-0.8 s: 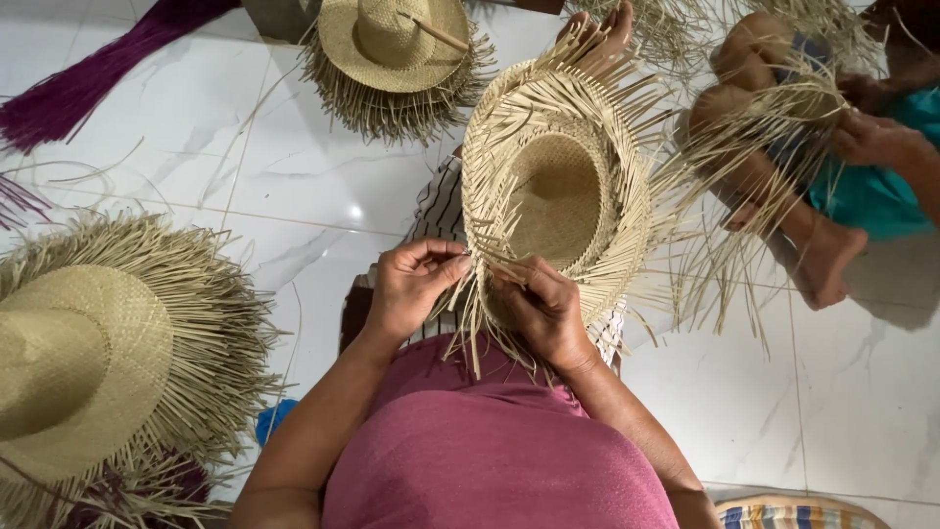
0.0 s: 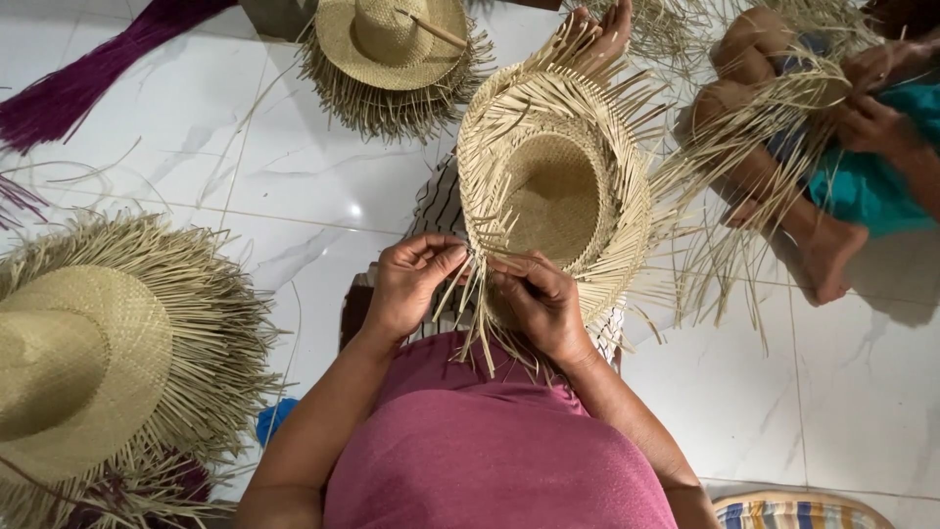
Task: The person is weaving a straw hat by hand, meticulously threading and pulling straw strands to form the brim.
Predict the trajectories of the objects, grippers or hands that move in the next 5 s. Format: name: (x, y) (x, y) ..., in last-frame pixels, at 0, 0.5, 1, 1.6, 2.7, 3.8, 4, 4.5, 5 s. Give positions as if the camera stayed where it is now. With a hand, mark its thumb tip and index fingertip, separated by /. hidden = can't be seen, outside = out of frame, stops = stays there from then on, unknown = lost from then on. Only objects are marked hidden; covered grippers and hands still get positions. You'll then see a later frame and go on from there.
partly woven straw hat: (552, 194) (550, 196) (550, 198) (534, 197) stops
left hand: (462, 249)/(462, 244) (462, 250)/(460, 242) (444, 242)/(431, 222) (454, 255)/(453, 267) (430, 250)/(438, 267) (442, 268)/(443, 258) (440, 267)/(440, 255) (448, 265)/(444, 254) (452, 270)/(448, 262)
right hand: (494, 280)/(492, 274) (492, 281)/(491, 273) (484, 278)/(472, 260) (471, 287)/(462, 275) (517, 313)/(489, 285) (490, 300)/(464, 280) stops

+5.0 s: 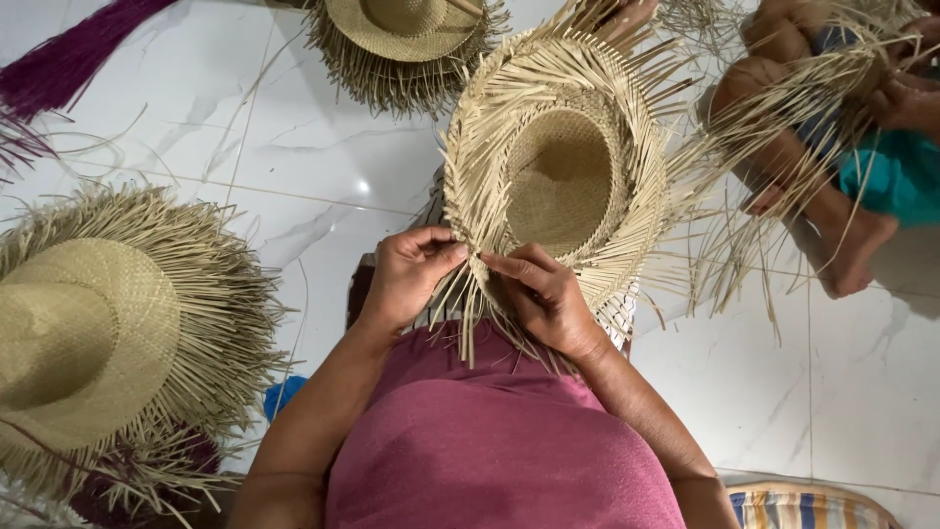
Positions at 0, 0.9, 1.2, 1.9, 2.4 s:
partly woven straw hat: (555, 176) (564, 175) stops
left hand: (465, 250)/(460, 242) (458, 254)/(467, 238) (464, 248)/(478, 224) (473, 243)/(484, 239) (465, 242)/(464, 247)

